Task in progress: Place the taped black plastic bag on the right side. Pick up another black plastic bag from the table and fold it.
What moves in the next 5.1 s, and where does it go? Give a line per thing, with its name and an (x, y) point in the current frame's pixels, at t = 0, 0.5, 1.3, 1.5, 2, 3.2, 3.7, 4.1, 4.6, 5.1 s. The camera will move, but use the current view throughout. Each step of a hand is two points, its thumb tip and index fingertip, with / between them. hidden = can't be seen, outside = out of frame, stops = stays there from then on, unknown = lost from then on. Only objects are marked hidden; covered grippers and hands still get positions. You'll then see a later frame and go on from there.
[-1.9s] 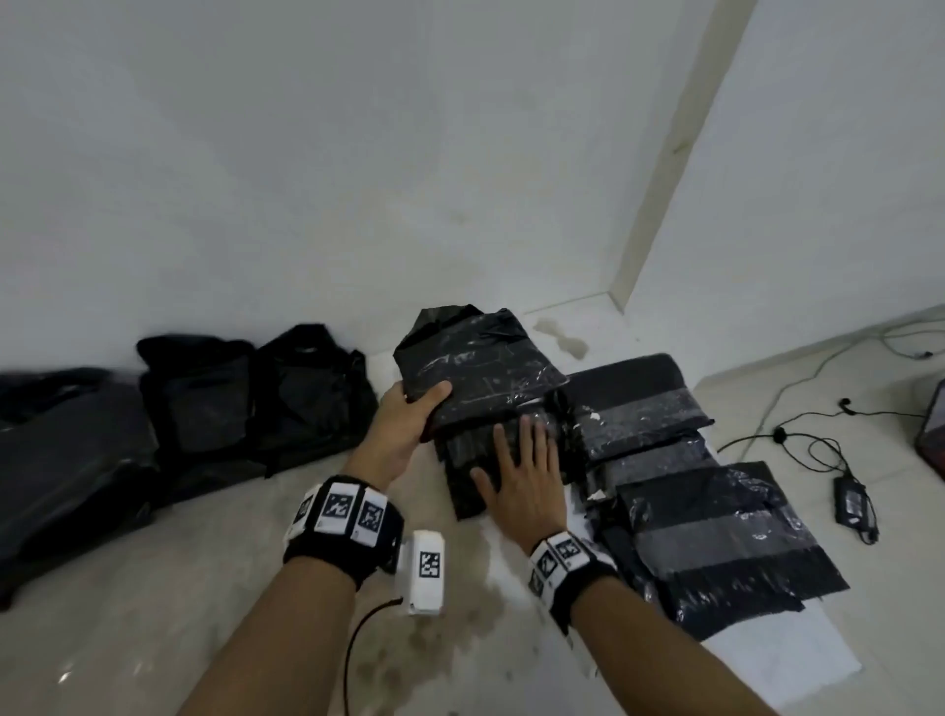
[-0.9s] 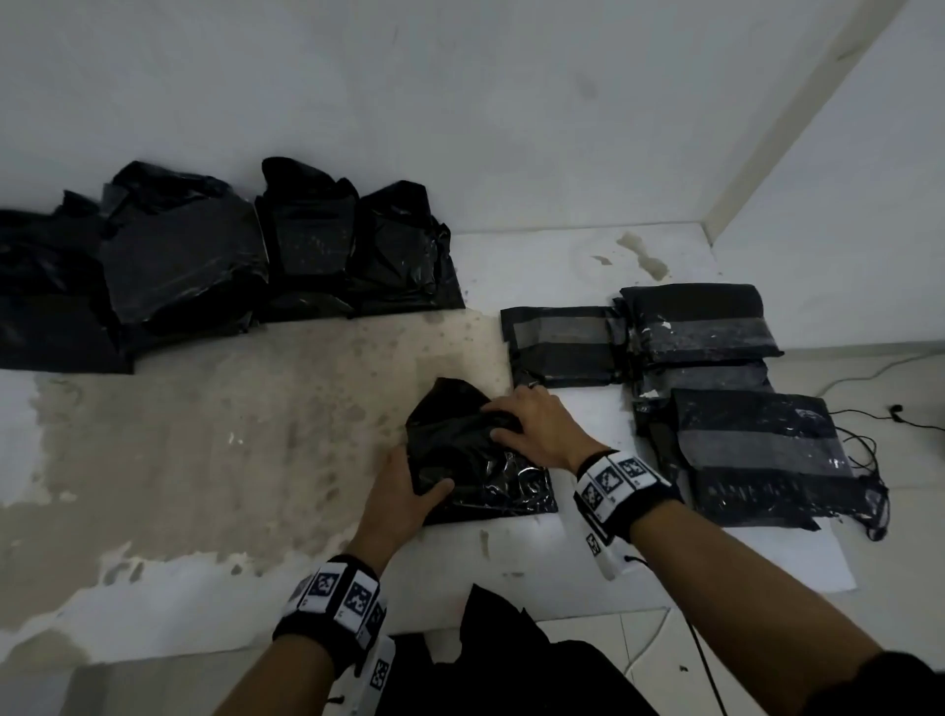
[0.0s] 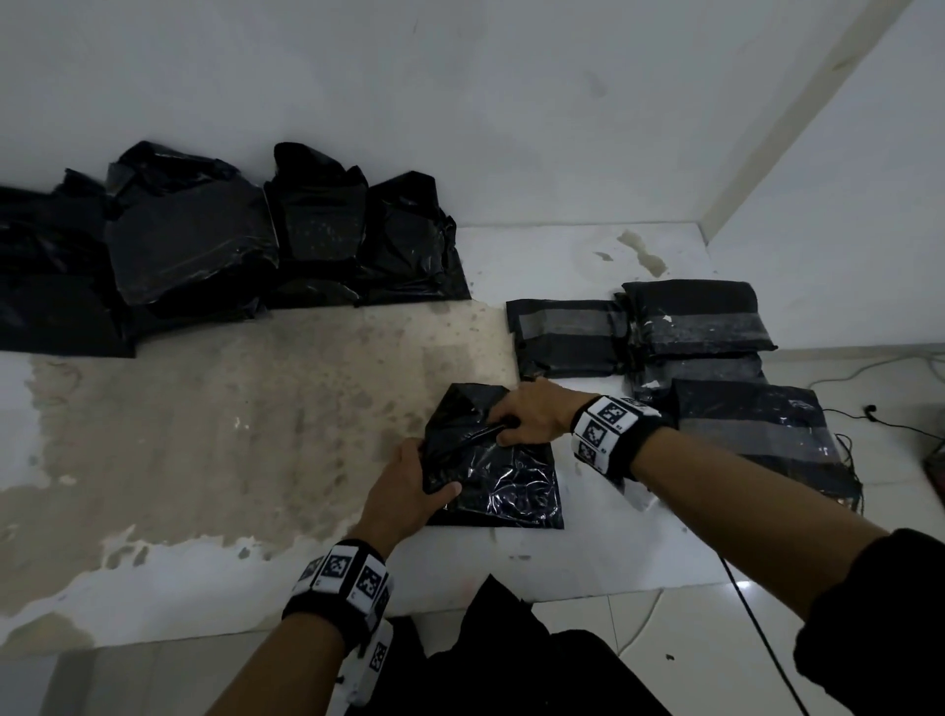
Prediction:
small black plastic bag: (492, 461) (491, 460) (491, 456) (491, 454) (488, 448) (485, 446) (485, 443) (483, 461) stops
left hand: (458, 483)/(426, 447) (460, 481)/(427, 442) (459, 482)/(428, 426) (459, 482)/(426, 426) (465, 467)/(422, 412) (437, 379)/(424, 378) (446, 419)/(434, 413) (431, 427)/(428, 426) (421, 440)/(420, 445) (419, 420)/(427, 430)
right hand: (496, 438)/(495, 431) (517, 409)/(547, 394) (507, 396)/(524, 413) (512, 371)/(541, 395) (524, 369)/(570, 389) (548, 390)/(557, 391) (517, 411)/(535, 409) (520, 418)/(533, 438) (536, 425)/(551, 445) (541, 426)/(561, 435)

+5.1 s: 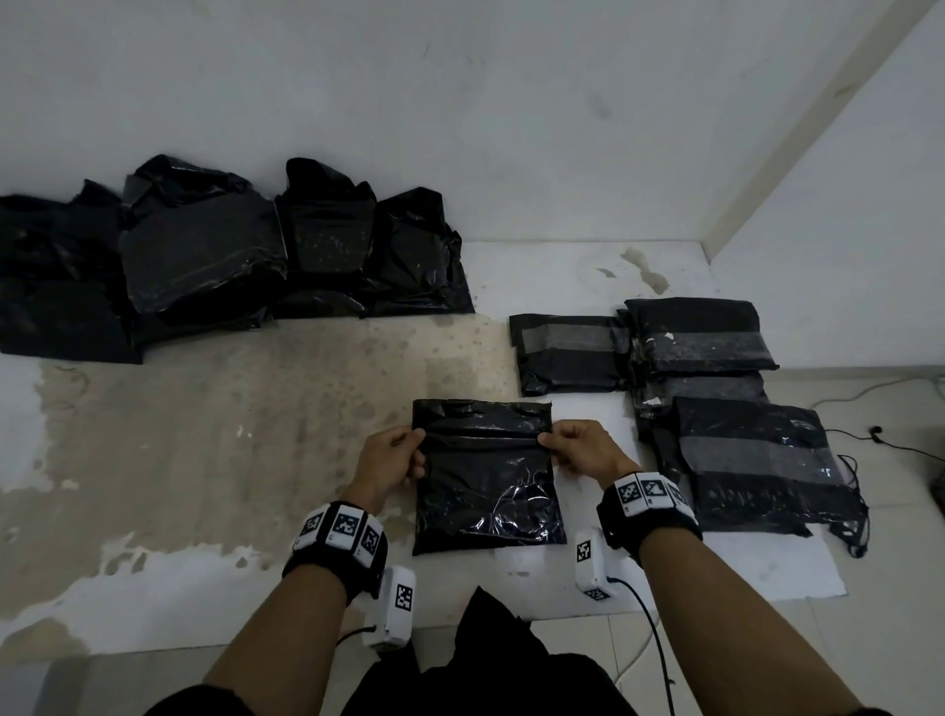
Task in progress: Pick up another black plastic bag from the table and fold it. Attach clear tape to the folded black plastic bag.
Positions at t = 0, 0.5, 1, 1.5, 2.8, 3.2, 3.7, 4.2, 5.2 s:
left hand: (420, 431)/(428, 441) (410, 418)/(431, 429) (414, 443)/(423, 436) (418, 425)/(406, 439) (475, 531)/(474, 480) (461, 537)/(442, 482) (458, 536)/(432, 482) (371, 445)/(356, 400) (365, 414)/(366, 411)
right hand: (541, 440)/(561, 449) (547, 433)/(567, 444) (553, 430)/(545, 429) (537, 451)/(545, 462) (523, 489)/(514, 464) (513, 536)/(529, 480) (490, 529)/(497, 480) (474, 532)/(470, 487) (474, 533)/(473, 487)

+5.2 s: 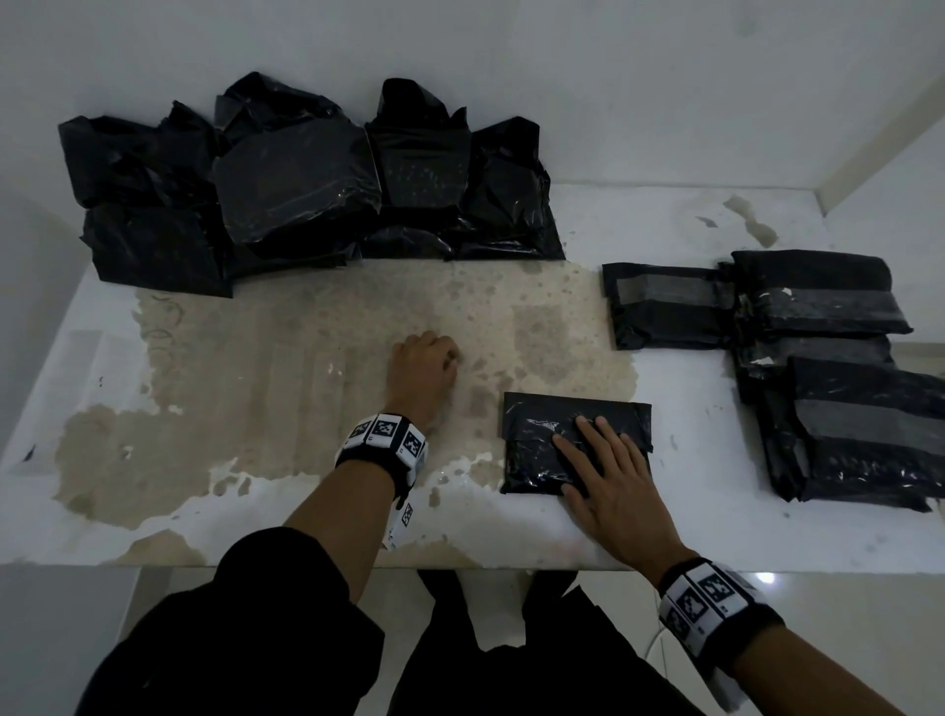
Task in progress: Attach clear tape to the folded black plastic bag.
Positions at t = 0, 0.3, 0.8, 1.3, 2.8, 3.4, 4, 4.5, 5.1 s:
clear tape strip: hidden hidden (449, 399) (496, 436) (574, 430) (573, 437) (590, 438) (574, 434) (574, 435)
left hand: (451, 359)/(451, 356) (454, 369)/(448, 366) (450, 391)/(446, 389) (500, 399)/(496, 402) (501, 425)/(503, 435) (501, 422)/(501, 434) (553, 461)/(556, 427) (563, 482)/(554, 428) (559, 486)/(544, 431)
right hand: (566, 483)/(564, 438) (566, 482)/(563, 437) (566, 465)/(562, 443) (504, 469)/(494, 422) (653, 431)/(646, 427) (645, 444)/(644, 446) (644, 450)/(646, 427) (571, 493)/(593, 443) (638, 464)/(641, 447)

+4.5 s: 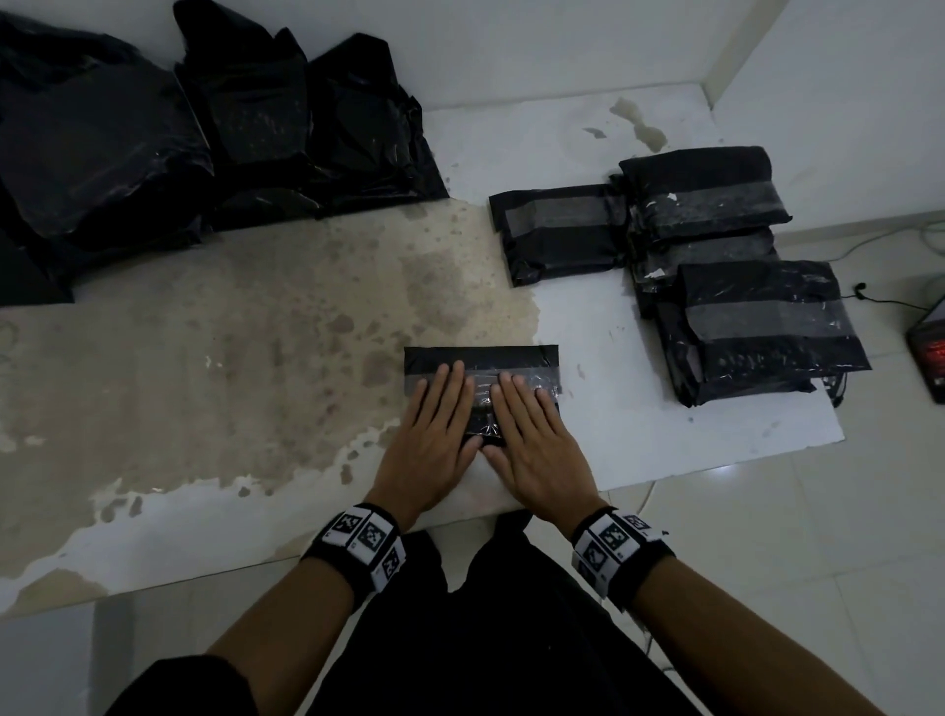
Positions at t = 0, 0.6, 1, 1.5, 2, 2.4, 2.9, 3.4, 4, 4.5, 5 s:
small black plastic bag: (481, 394) (478, 394) (479, 392) (501, 374) (495, 371) (490, 363) (490, 376) (525, 358) (566, 326) (585, 317) (586, 312)
clear tape strip: (481, 384) (481, 386) (481, 383) (502, 368) (498, 361) (492, 357) (493, 365) (530, 342) (571, 308) (587, 300) (589, 299)
left hand: (477, 433)/(461, 380) (473, 438)/(452, 386) (475, 435)/(460, 377) (468, 394)/(433, 351) (436, 344)/(454, 379) (446, 345)/(443, 346) (430, 353)/(449, 374) (462, 328)/(495, 343) (515, 304)/(529, 324) (444, 295)/(439, 325) (404, 185)/(367, 97)
right hand: (486, 443)/(502, 389) (544, 402)/(551, 383) (544, 377)/(531, 391) (565, 373)/(538, 393) (564, 356)/(535, 379) (501, 352)/(531, 355) (565, 347)/(532, 374) (600, 336)/(564, 354) (558, 358)/(567, 312) (564, 353)/(573, 315) (569, 349)/(576, 313)

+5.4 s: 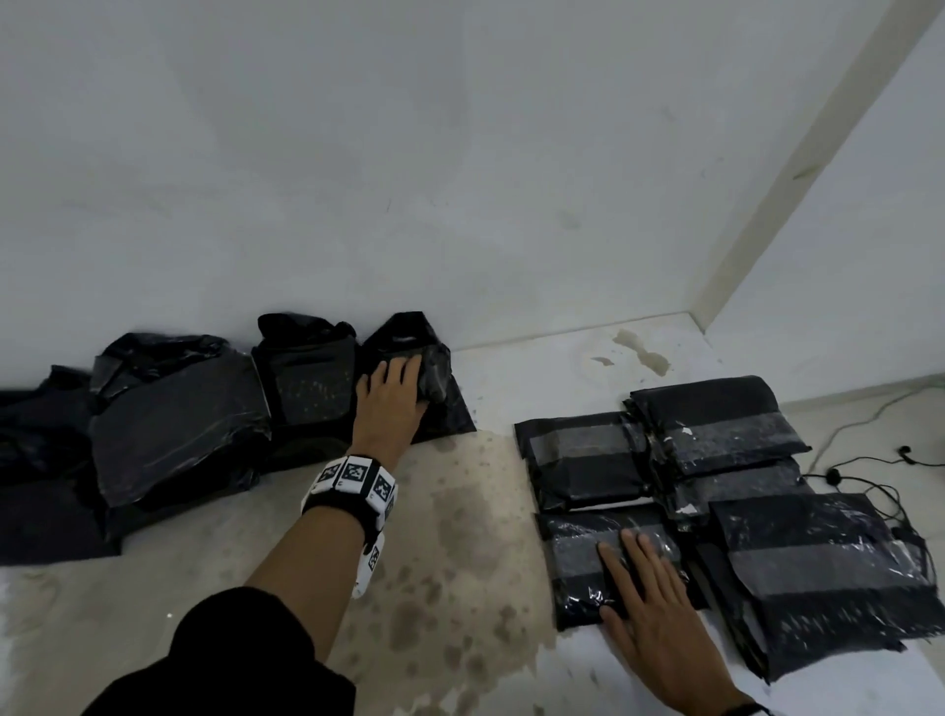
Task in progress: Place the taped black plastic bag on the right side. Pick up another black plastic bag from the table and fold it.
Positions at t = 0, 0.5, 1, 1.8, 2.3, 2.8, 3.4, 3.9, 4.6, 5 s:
crumpled black plastic bag: (403, 369) (459, 466) (473, 621) (479, 638) (484, 636) (480, 646) (476, 643) (468, 643) (459, 634) (457, 633)
left hand: (423, 399)/(412, 358) (464, 526)/(475, 474) (548, 695)/(514, 609) (520, 708)/(485, 634) (511, 707)/(479, 633) (449, 603)/(468, 557) (415, 563)/(437, 562) (422, 569)/(424, 558) (428, 588)/(426, 574) (390, 569)/(417, 568)
right hand: (604, 599)/(609, 547) (604, 599)/(608, 546) (604, 603)/(606, 548) (481, 571)/(470, 530) (521, 539)/(518, 531) (506, 578)/(507, 566) (531, 539)/(524, 542) (504, 544)/(504, 538) (497, 535)/(495, 552) (514, 529)/(539, 548)

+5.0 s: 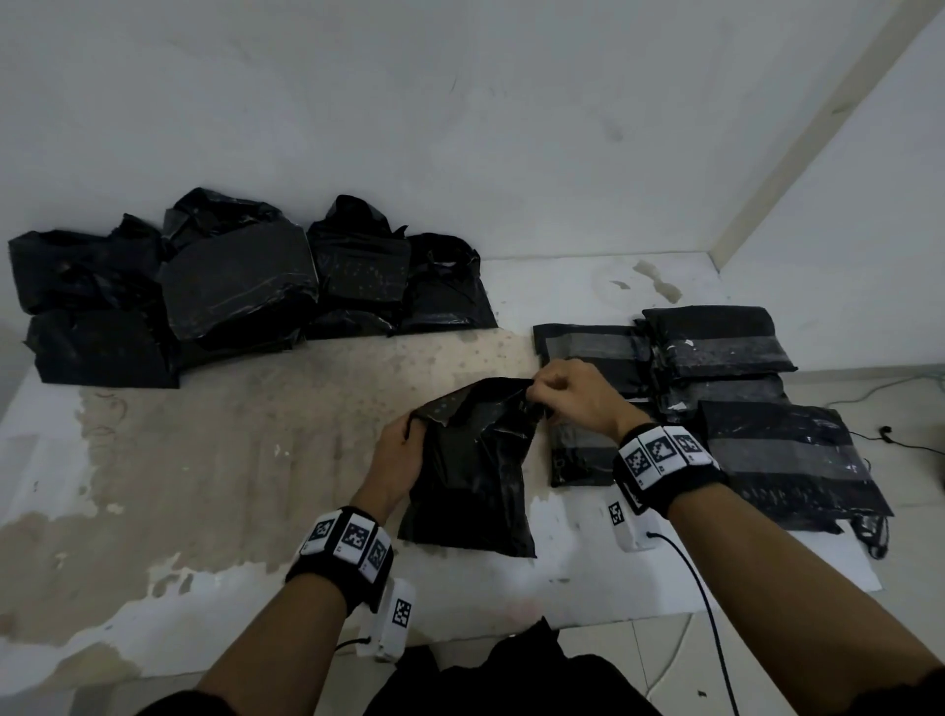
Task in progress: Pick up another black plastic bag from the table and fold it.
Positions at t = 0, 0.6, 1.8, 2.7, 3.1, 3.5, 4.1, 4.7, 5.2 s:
crumpled black plastic bag: (471, 468) (466, 473) (461, 470) (459, 455) (464, 470) (454, 486) (455, 480) (453, 476) (455, 469)
left hand: (419, 414)/(441, 418) (411, 410)/(427, 426) (397, 417)/(399, 404) (439, 409)/(430, 404) (434, 421)/(431, 414) (412, 451)/(421, 454) (394, 414)/(402, 415) (382, 417)/(387, 418) (383, 392)/(393, 392)
right hand: (530, 391)/(549, 408) (526, 391)/(522, 405) (504, 392)/(509, 399) (509, 364)/(514, 361) (483, 431)/(486, 426) (495, 441)/(508, 460) (501, 442)/(513, 460) (500, 396)/(499, 410) (506, 376)/(499, 388)

